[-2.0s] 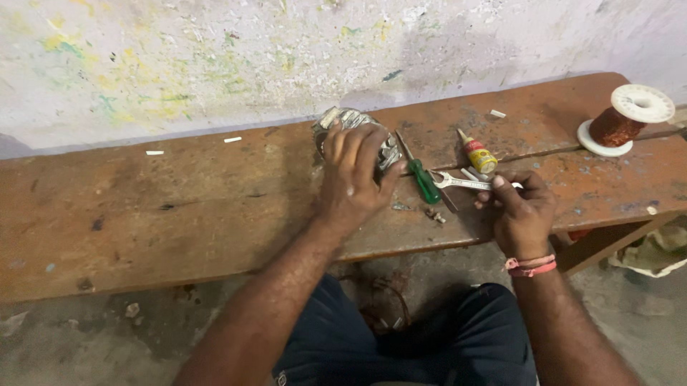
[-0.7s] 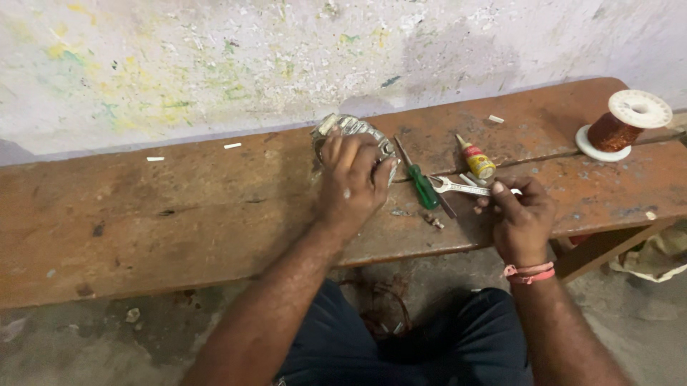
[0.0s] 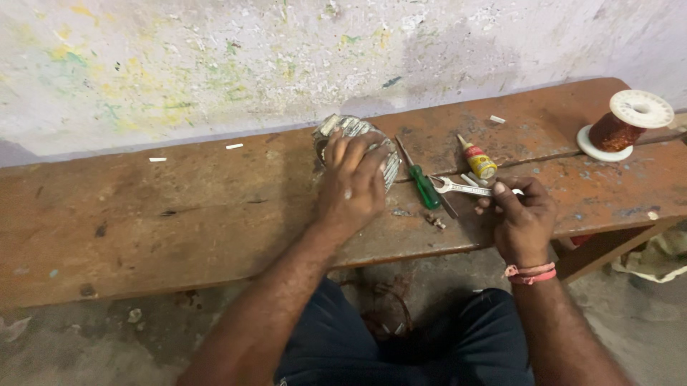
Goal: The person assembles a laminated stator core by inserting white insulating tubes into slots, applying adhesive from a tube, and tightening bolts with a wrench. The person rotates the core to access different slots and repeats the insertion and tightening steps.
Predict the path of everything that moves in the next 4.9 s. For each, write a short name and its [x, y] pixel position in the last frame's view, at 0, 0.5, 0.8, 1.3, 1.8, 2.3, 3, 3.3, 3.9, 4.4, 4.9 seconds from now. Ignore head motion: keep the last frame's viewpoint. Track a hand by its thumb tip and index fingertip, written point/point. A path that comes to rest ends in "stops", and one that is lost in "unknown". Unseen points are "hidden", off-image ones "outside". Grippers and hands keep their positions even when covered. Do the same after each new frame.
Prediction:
left hand: [381, 163]/[387, 147] [381, 164]/[385, 144] [392, 158]/[383, 147] [387, 163]/[385, 149] [388, 158]/[381, 150] [394, 157]/[377, 145] [395, 162]/[383, 152] [395, 172]/[382, 145] [399, 159]/[379, 145] stops

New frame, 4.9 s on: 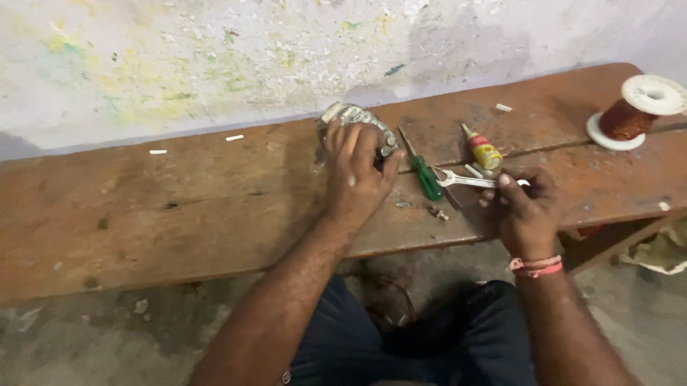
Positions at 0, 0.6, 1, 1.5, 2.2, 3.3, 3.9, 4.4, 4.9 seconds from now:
silver open-ended wrench: [482, 182] [481, 183] [482, 184] [482, 184] [571, 152] hidden hidden hidden hidden
yellow and red adhesive bottle: [483, 149] [483, 149] [483, 149] [483, 149] [483, 149] [476, 150] [435, 132] [400, 129] [401, 130]
small metal bolt: hidden hidden hidden hidden [354, 156] [356, 186] stops
left hand: [402, 149]/[383, 135] [398, 162]/[392, 133] [400, 155]/[379, 142] [398, 162]/[390, 145] [354, 166]/[351, 148] [357, 193]/[351, 180] [357, 189]/[351, 177] stops
right hand: [504, 181]/[509, 178] [504, 179]/[506, 175] [504, 179]/[508, 175] [504, 181]/[505, 178] [571, 168]/[570, 160] [498, 158]/[515, 146] [455, 146]/[450, 111] [421, 138]/[416, 102] [415, 143]/[415, 106]

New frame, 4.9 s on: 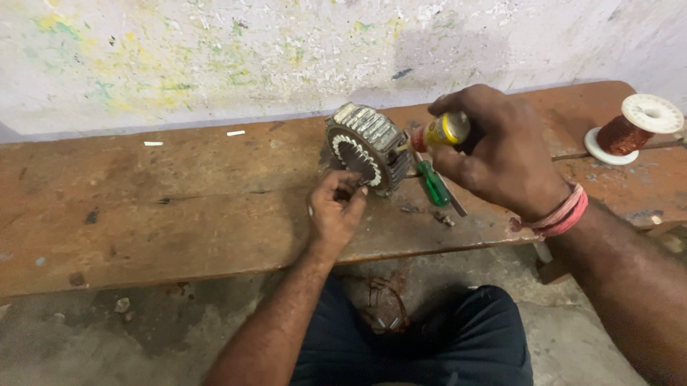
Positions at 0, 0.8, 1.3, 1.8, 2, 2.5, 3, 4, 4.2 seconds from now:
yellow and red adhesive bottle: [439, 133] [455, 137] [427, 198] [423, 199] [426, 195] [429, 192] [435, 191] [530, 175] [530, 175]
small metal bolt: [363, 183] [362, 184] [374, 191] [372, 191] [375, 190] [377, 192] [378, 192] [401, 166] [402, 151]
left hand: [362, 189]/[357, 179] [363, 190]/[358, 179] [371, 197]/[365, 187] [370, 197]/[365, 187] [371, 198]/[365, 188] [371, 199]/[366, 188] [371, 200]/[368, 189] [409, 168]/[391, 157] [416, 153]/[392, 147]
right hand: [437, 147]/[439, 110] [446, 139]/[459, 114] [424, 213]/[431, 183] [420, 210]/[433, 182] [423, 205]/[434, 179] [425, 203]/[433, 178] [432, 196]/[443, 179] [519, 184]/[542, 177] [518, 184]/[541, 176]

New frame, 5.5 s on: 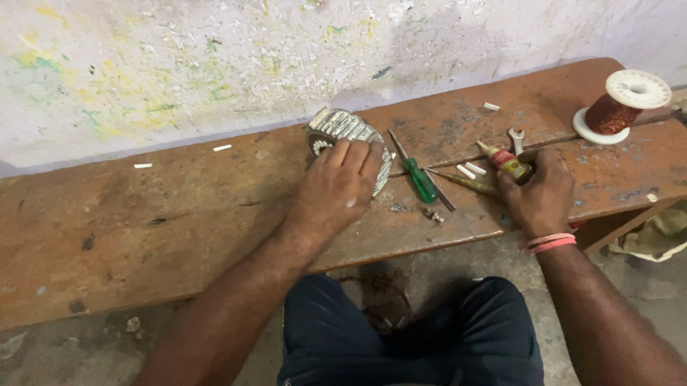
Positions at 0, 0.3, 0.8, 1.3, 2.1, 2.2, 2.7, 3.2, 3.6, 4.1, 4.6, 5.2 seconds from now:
left hand: [361, 163]/[373, 144] [364, 165]/[377, 151] [384, 166]/[385, 152] [384, 165]/[383, 158] [373, 167]/[375, 141] [392, 168]/[370, 133] [392, 162]/[368, 140] [383, 158]/[371, 144] [386, 156]/[370, 144] [375, 163]/[369, 145] [374, 170]/[361, 138] [383, 156]/[365, 148]

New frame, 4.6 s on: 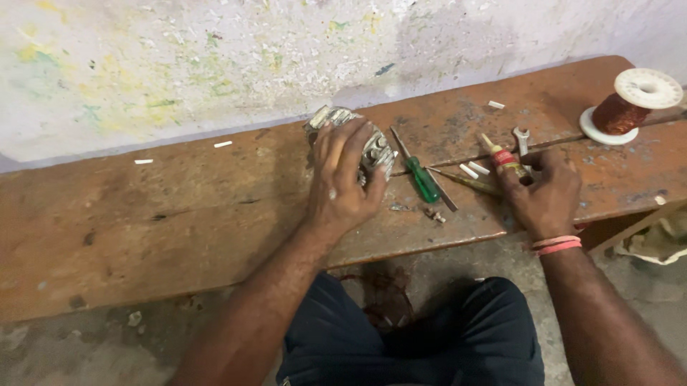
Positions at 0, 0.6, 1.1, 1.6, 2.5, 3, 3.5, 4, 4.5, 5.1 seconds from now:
silver open-ended wrench: [524, 153] [524, 153] [524, 153] [547, 155] [397, 142] [394, 135] [384, 187] [391, 178] [398, 169] [366, 183]
left hand: [378, 168]/[365, 136] [388, 154]/[369, 145] [393, 161]/[378, 144] [390, 168]/[371, 132] [376, 158]/[372, 137] [373, 158]/[371, 138] [368, 156]/[372, 136] [385, 167]/[371, 132] stops
right hand: [502, 168]/[526, 165] [503, 169]/[526, 168] [538, 150]/[543, 154] [559, 164]/[568, 159] [402, 137]/[417, 139] [397, 135]/[401, 129] [394, 228]/[392, 194] [359, 116]/[389, 112] [429, 188]/[419, 167] [359, 231]/[361, 205]

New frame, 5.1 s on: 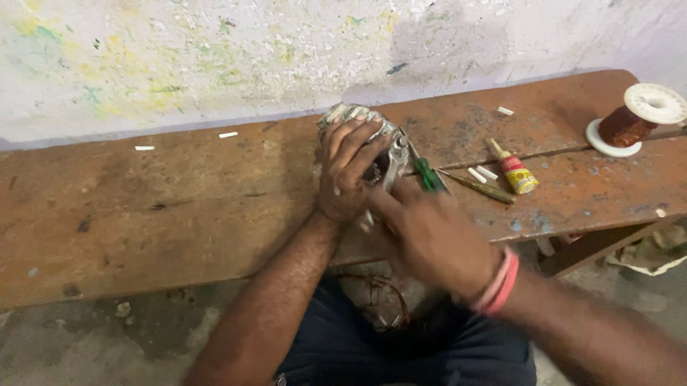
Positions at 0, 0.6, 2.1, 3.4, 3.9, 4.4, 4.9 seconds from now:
silver open-ended wrench: [386, 184] [428, 168] [407, 196] hidden [437, 163] [386, 183] [429, 119]
right hand: [371, 232]/[373, 206] [441, 170]/[448, 178] [409, 240]/[401, 219] [363, 220]/[376, 201] [427, 173]/[444, 166] [373, 245]/[368, 214] [430, 91]/[439, 102]

